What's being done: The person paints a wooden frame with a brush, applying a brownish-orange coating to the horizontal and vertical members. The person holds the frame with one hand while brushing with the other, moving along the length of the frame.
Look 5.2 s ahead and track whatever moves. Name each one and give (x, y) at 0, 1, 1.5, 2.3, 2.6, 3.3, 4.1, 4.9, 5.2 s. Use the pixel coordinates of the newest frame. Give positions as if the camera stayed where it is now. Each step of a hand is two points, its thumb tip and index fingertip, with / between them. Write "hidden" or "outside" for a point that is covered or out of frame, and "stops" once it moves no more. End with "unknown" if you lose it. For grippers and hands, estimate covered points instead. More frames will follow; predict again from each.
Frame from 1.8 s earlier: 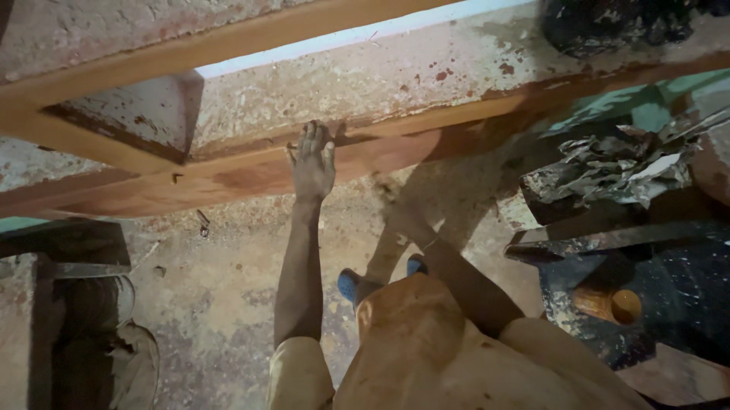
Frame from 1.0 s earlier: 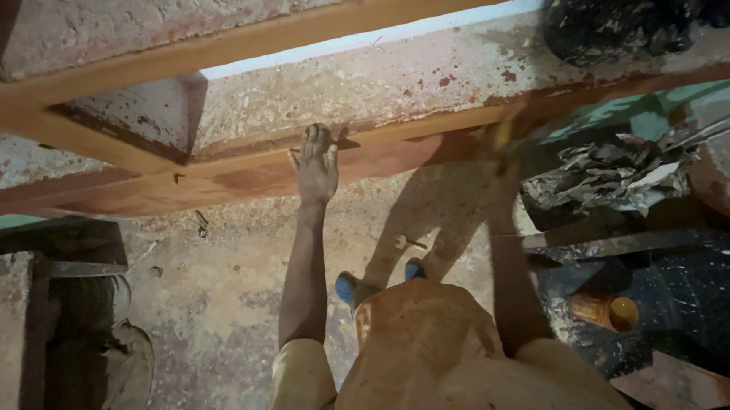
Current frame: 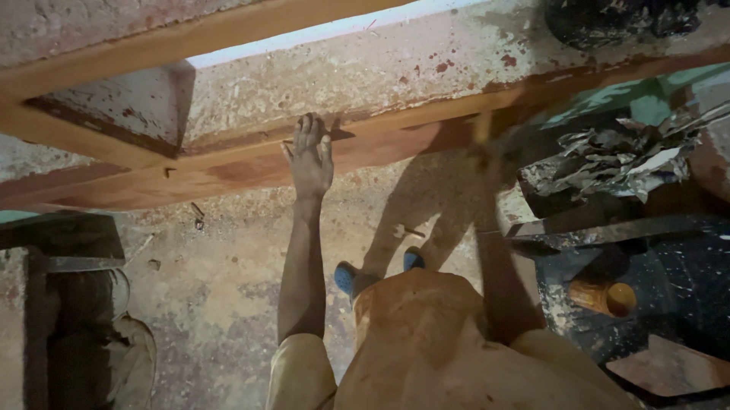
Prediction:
wide paintbrush: (482, 131) (426, 135) (439, 130) (315, 167) (451, 150) (339, 159) (309, 168) (423, 143) (341, 169)
left hand: (327, 138)/(315, 119) (320, 139)/(308, 116) (328, 137)/(319, 115) (269, 151)/(254, 126) (273, 152)/(256, 126) (270, 152)/(259, 129) (273, 153)/(259, 126) stops
right hand: (474, 161)/(485, 146) (422, 162)/(429, 147) (435, 172)/(442, 159) (328, 202)/(327, 183) (447, 176)/(459, 156) (349, 188)/(346, 173) (334, 195)/(333, 184) (413, 168)/(415, 155) (350, 204)/(349, 190)

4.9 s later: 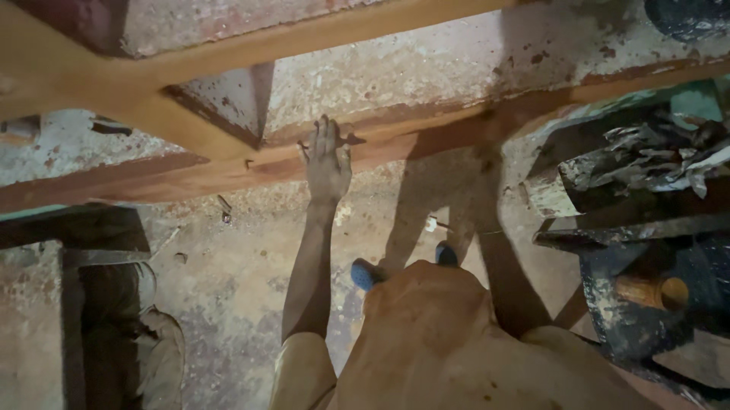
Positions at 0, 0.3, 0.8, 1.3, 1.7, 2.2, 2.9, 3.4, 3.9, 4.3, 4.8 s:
wide paintbrush: (490, 134) (402, 161) (423, 149) (377, 147) (432, 148) (451, 142) (354, 175) (468, 159) (283, 178) (372, 165) (247, 191)
left hand: (345, 148)/(329, 119) (341, 148)/(326, 119) (304, 162)/(283, 133) (301, 158)/(288, 130) (313, 163)/(292, 131) (309, 157)/(287, 132) (305, 159)/(277, 139) (307, 168)/(276, 141) (231, 196)/(202, 173) (202, 177)/(168, 149) (208, 172)/(182, 144)
right hand: (480, 159)/(480, 146) (410, 195)/(408, 182) (407, 174)/(411, 158) (400, 184)/(401, 169) (426, 180)/(433, 164) (456, 175)/(461, 157) (435, 179)/(438, 167) (458, 186)/(467, 171) (296, 216)/(293, 209) (367, 192)/(375, 174) (263, 221)/(264, 203)

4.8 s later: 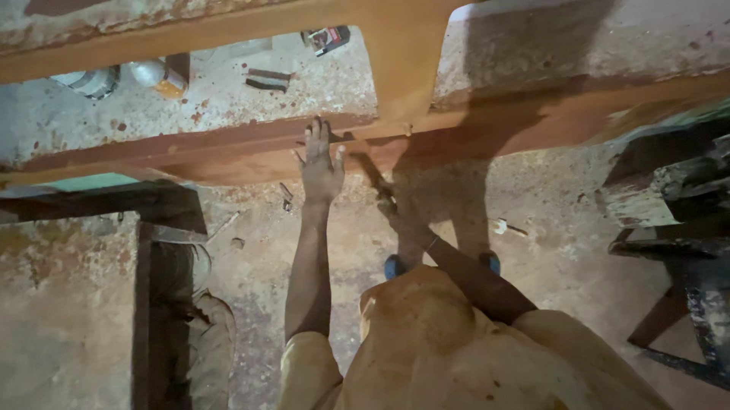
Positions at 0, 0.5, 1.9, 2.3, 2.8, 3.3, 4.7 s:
wide paintbrush: (371, 171) (420, 107) (390, 151) (395, 133) (424, 113) (432, 154) (399, 149)
right hand: (385, 201)/(386, 183) (426, 165)/(427, 130) (392, 187)/(393, 166) (408, 167)/(405, 145) (431, 158)/(431, 127) (435, 177)/(438, 164) (393, 180)/(394, 163)

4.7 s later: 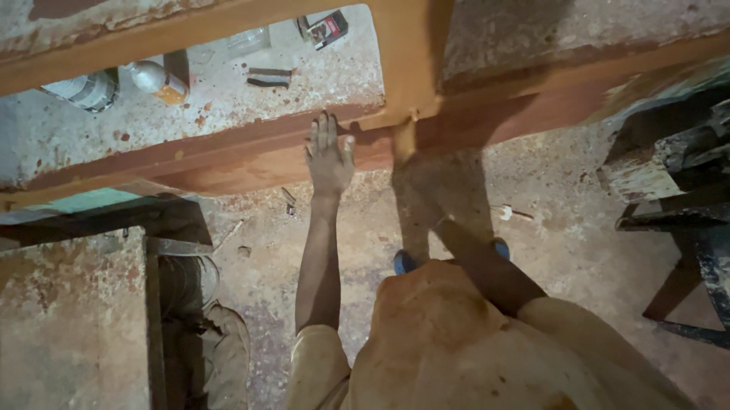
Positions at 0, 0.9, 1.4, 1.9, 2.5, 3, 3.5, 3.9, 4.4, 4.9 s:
wide paintbrush: (404, 142) (390, 165) (502, 130) (371, 147) (487, 118) (395, 132) (437, 122) (388, 121) (467, 106) (362, 132)
right hand: (400, 174)/(400, 157) (413, 178)/(415, 165) (494, 156)/(497, 147) (383, 198)/(385, 166) (467, 150)/(472, 139) (405, 184)/(402, 159) (432, 164)/(443, 136) (394, 180)/(395, 141) (449, 155)/(467, 119) (378, 189)/(385, 148)

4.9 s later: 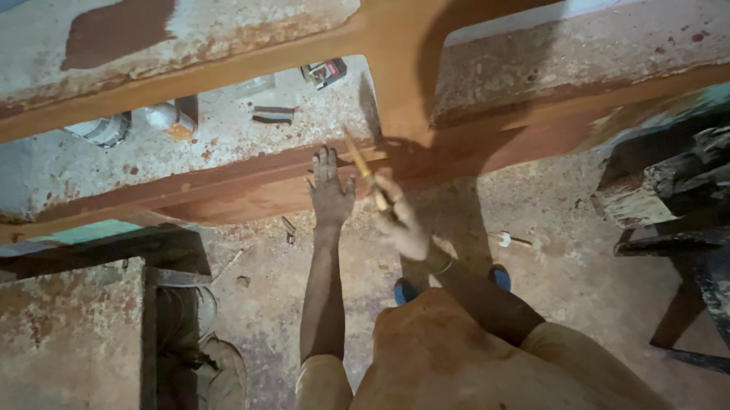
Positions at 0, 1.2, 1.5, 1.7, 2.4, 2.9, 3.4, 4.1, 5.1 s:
wide paintbrush: (360, 163) (503, 100) (444, 86) (418, 136) (437, 84) (394, 197) (435, 107) (451, 183) (523, 167)
right hand: (378, 217)/(383, 177) (494, 164)/(506, 127) (456, 165)/(468, 122) (427, 185)/(428, 151) (450, 169)/(460, 125) (397, 210)/(392, 184) (447, 179)/(453, 140) (440, 204)/(442, 182) (479, 182)/(484, 164)

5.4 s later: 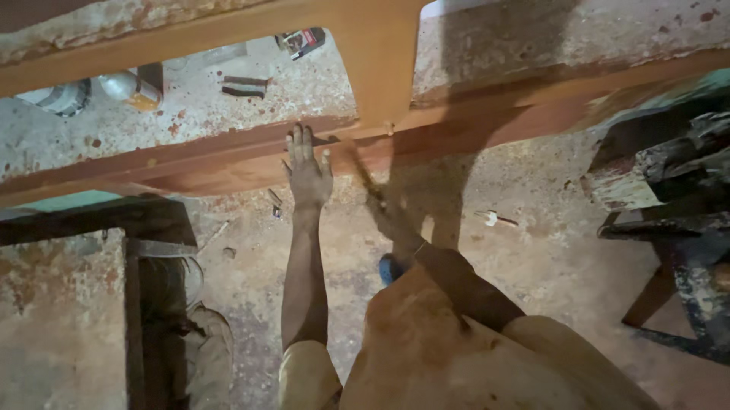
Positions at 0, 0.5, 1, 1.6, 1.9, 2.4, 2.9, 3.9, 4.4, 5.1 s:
wide paintbrush: (363, 173) (423, 151) (416, 165) (403, 172) (386, 150) (408, 146) (420, 138) (425, 150) (444, 145) (445, 122)
left hand: (327, 152)/(306, 127) (325, 161)/(296, 138) (328, 153)/(301, 127) (336, 158)/(314, 127) (336, 155)/(314, 127) (337, 150)/(313, 121) (332, 150)/(308, 123) (347, 158)/(317, 129) (401, 170)/(378, 137) (393, 167)/(363, 137)
right hand: (376, 203)/(375, 183) (427, 194)/(429, 177) (418, 204)/(419, 188) (396, 207)/(393, 191) (393, 193)/(392, 179) (409, 185)/(413, 167) (420, 186)/(425, 168) (430, 195)/(430, 178) (450, 190)/(452, 174) (447, 172)/(454, 153)

